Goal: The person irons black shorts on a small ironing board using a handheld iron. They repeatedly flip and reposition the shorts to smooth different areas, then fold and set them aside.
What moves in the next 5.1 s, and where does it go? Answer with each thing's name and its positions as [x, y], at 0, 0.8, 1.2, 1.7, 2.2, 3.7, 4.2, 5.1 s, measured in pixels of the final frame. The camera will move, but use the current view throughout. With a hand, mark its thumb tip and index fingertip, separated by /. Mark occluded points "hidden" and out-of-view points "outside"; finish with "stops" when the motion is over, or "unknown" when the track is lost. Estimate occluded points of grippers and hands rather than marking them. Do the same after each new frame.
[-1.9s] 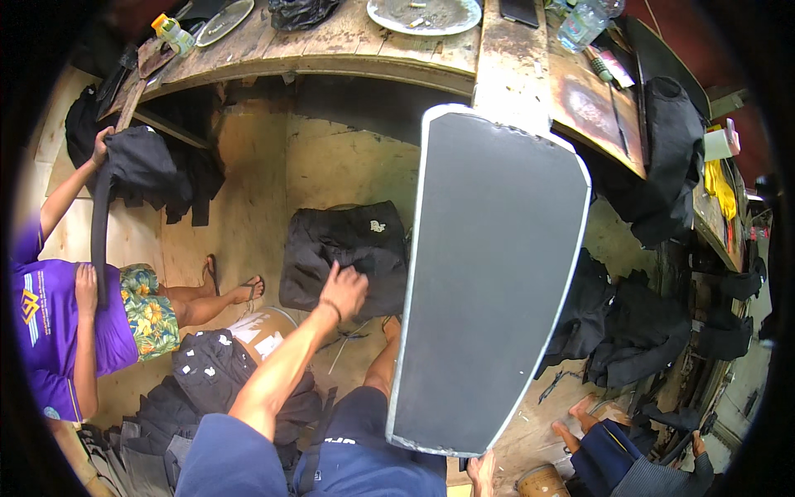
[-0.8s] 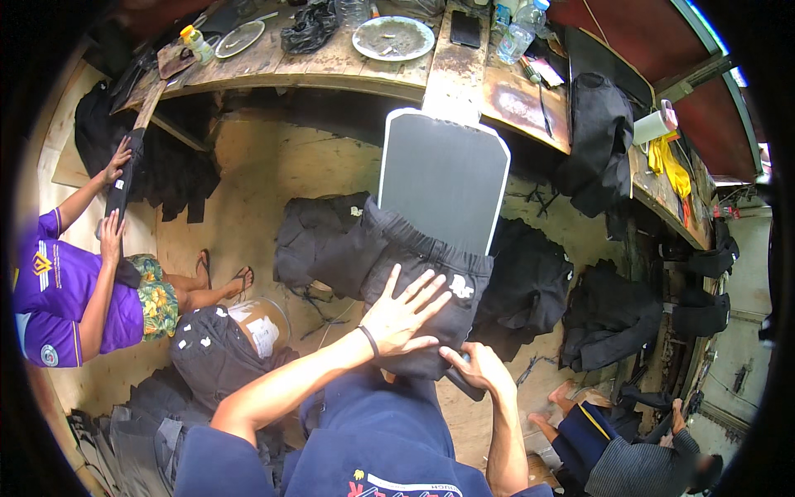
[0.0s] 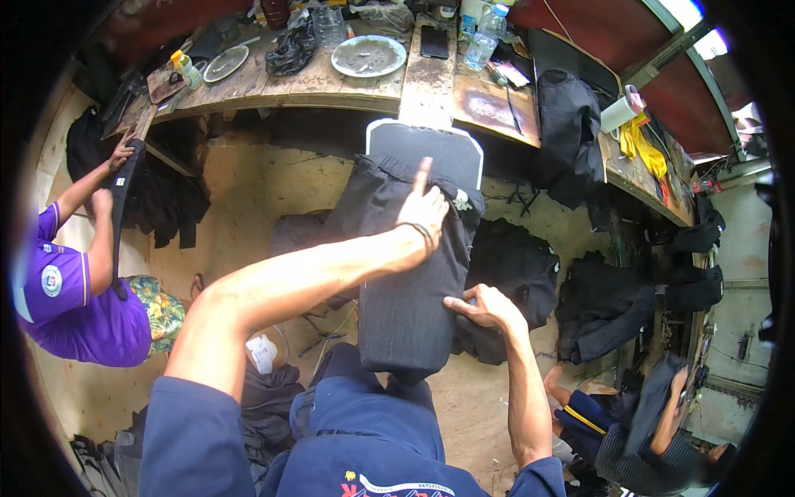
black shorts with white DIOR logo: [404, 267] [410, 271] [401, 261] [398, 263] [412, 263] [411, 275] [397, 270] [416, 296]
blue handheld ironing block: [470, 304] [473, 245] [415, 279] [404, 280] [393, 328] [393, 347] [462, 206] [456, 238]
left hand: [439, 236]/[437, 210] [447, 218]/[428, 193] [453, 220]/[438, 189] [455, 219]/[439, 191] [455, 218]/[434, 191] [453, 221]/[433, 193] [378, 356]/[366, 350] [428, 267]/[358, 220]
right hand: [444, 303]/[462, 308] [466, 237]/[476, 244] [409, 296]/[418, 253] [410, 310]/[408, 269] [408, 339]/[395, 298] [400, 358]/[400, 319] [442, 221]/[467, 203] [430, 246]/[464, 219]

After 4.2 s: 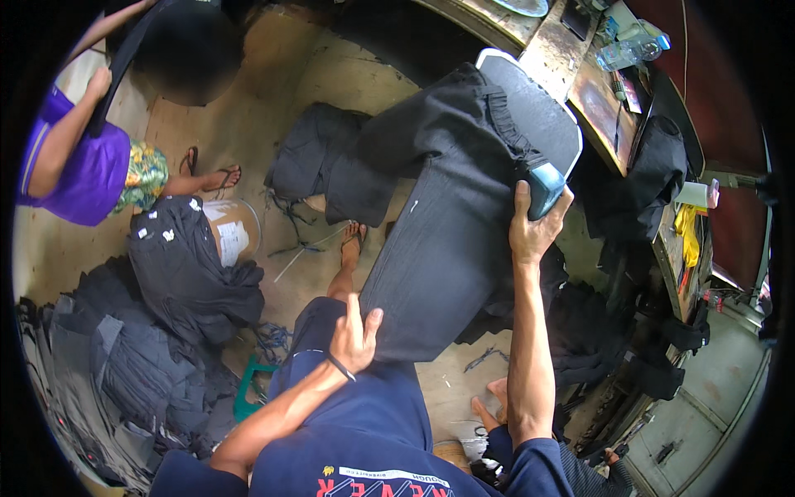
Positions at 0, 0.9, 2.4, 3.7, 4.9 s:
black shorts with white DIOR logo: [441, 217] [451, 257] [490, 204] [493, 194] [477, 201]
blue handheld ironing block: [542, 186] [522, 216] [420, 274] [456, 285] [441, 351]
left hand: [375, 304]/[360, 289] [475, 230]/[425, 140] [537, 184]/[545, 115] [522, 172]/[529, 96] [531, 168]/[529, 97]
right hand: [515, 190]/[547, 186] [489, 210]/[541, 202] [416, 290]/[429, 237] [447, 304]/[468, 256] [422, 344]/[465, 333]

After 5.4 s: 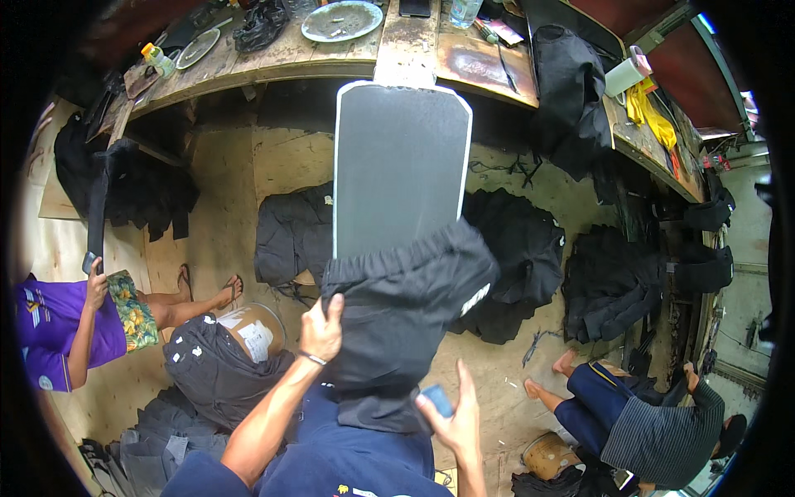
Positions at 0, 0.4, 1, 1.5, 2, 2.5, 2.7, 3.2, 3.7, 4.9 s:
black shorts with white DIOR logo: [397, 317] [382, 297] [392, 231] [383, 230] [402, 221] [398, 222] [397, 233] [377, 243] [396, 241] [396, 265]
blue handheld ironing block: [435, 403] [419, 353] [490, 201] [393, 207] [353, 297] [392, 260] [369, 354] [401, 251] [396, 335] [427, 394]
left hand: [337, 296]/[333, 292] [375, 339]/[375, 294] [444, 187]/[451, 117] [450, 192]/[466, 130] [453, 188]/[465, 129] [451, 183]/[464, 124] [460, 177]/[460, 145] [454, 213]/[421, 180] [458, 205]/[459, 124] [447, 203]/[411, 145]
right hand: [415, 401]/[461, 363] [414, 339]/[448, 316] [473, 192]/[492, 186] [380, 228]/[404, 196] [354, 300]/[360, 253] [382, 281]/[400, 247] [362, 364]/[373, 331] [391, 292]/[401, 251] [391, 340]/[394, 304] [414, 400]/[424, 390]

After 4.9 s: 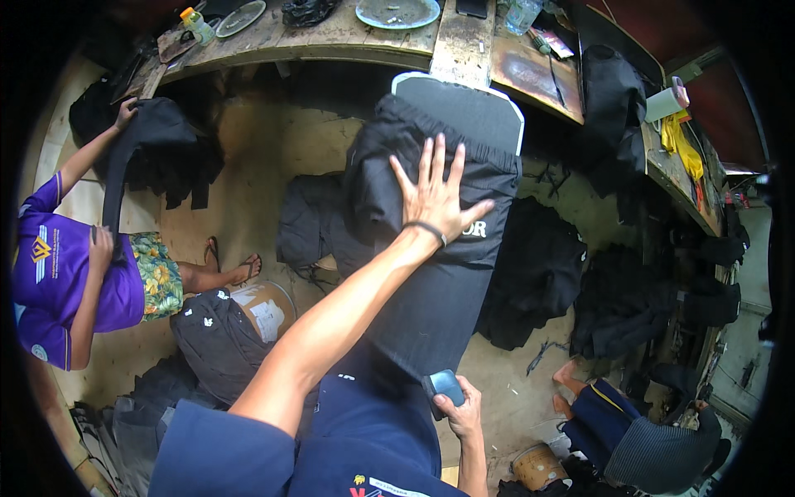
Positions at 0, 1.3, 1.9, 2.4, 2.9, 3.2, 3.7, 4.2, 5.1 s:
black shorts with white DIOR logo: [432, 261] [433, 251] [440, 238] [423, 312] [438, 240] [444, 227] [439, 239] [434, 244] [439, 225]
blue handheld ironing block: [443, 391] [475, 225] [496, 254] [493, 345] [505, 209] [507, 198] [495, 200] [499, 204] [415, 239]
left hand: [489, 206]/[461, 144] [393, 166]/[395, 192] [410, 244]/[384, 222] [348, 332]/[346, 308] [391, 143]/[390, 162] [414, 142]/[381, 117] [451, 216]/[428, 204] [452, 202]/[418, 171] [461, 191]/[434, 108]
right hand: [431, 396]/[440, 387] [482, 198]/[522, 194] [501, 225]/[508, 225] [495, 327]/[510, 307] [520, 186]/[515, 198] [517, 179]/[519, 193] [503, 183]/[508, 191] [520, 189]/[514, 211] [418, 268]/[425, 230]

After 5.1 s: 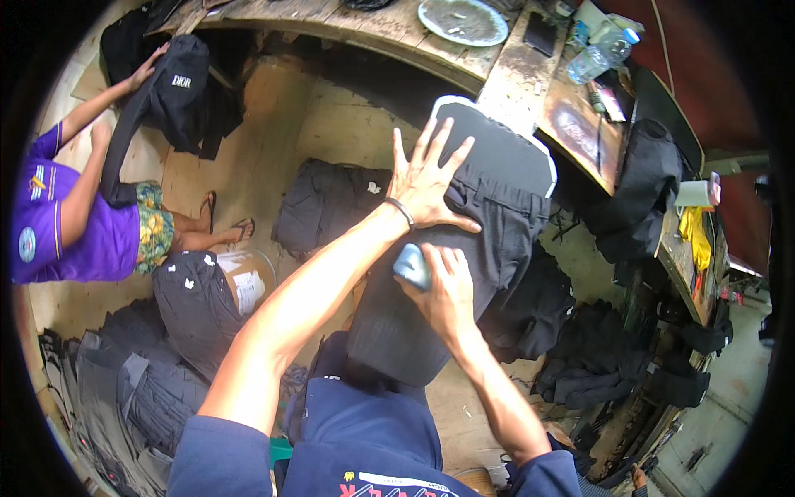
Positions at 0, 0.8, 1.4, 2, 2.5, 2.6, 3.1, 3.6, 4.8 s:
black shorts with white DIOR logo: [441, 261] [444, 268] [431, 269] [445, 273] [439, 271] [424, 287] [384, 365] [518, 325] [537, 298]
black trousers with white tag: [325, 203] [325, 203] [325, 203] [325, 203] [325, 203] [325, 203] [325, 203] [325, 203] [339, 345]
blue handheld ironing block: [414, 267] [427, 274] [393, 361] [395, 322] [404, 408] [399, 425] [421, 434] [518, 383] hidden
left hand: [472, 231]/[471, 140] [475, 226]/[466, 136] [472, 223]/[463, 133] [475, 228]/[464, 136] [421, 216]/[418, 206] [389, 268]/[393, 259] [348, 403]/[368, 375] [536, 335]/[563, 303] [343, 419]/[362, 399]
right hand: [409, 295]/[426, 262] [416, 310]/[435, 273] [392, 375]/[400, 334] [389, 339]/[408, 303] [388, 409]/[403, 397] [389, 426]/[414, 397] [413, 430]/[438, 408] [525, 371]/[545, 377] [369, 416]/[373, 398]

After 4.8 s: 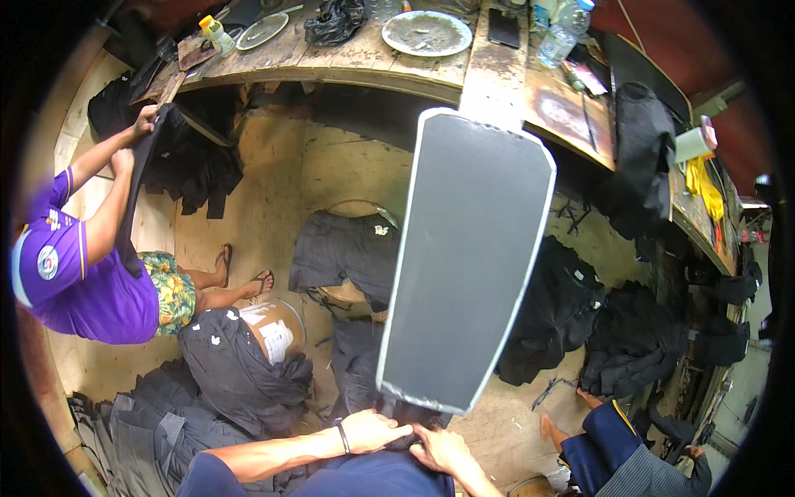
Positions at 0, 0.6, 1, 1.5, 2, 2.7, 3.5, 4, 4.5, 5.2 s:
black trousers with white tag: [370, 379] [445, 315] [454, 258] [457, 248] [461, 232] [470, 230] [467, 241] [464, 251] [455, 271] [462, 276]
blue handheld ironing block: hidden hidden [520, 283] [528, 267] [433, 264] [414, 322] [421, 376] [424, 386] [467, 167] [431, 433]
left hand: [387, 452]/[405, 430] [479, 312]/[492, 274] [528, 213]/[536, 157] [513, 172]/[514, 145] [524, 166]/[502, 133] [524, 163]/[499, 132] [526, 162]/[496, 131] [525, 158]/[495, 124] [529, 157]/[503, 127] [532, 169]/[518, 138]
right hand: [414, 445]/[415, 427] [501, 315]/[545, 281] [520, 238]/[526, 225] [513, 238]/[541, 247] [432, 292]/[439, 239] [422, 320]/[410, 270] [432, 362]/[430, 315] [430, 394]/[431, 348] [446, 261]/[441, 211] [413, 438]/[445, 424]

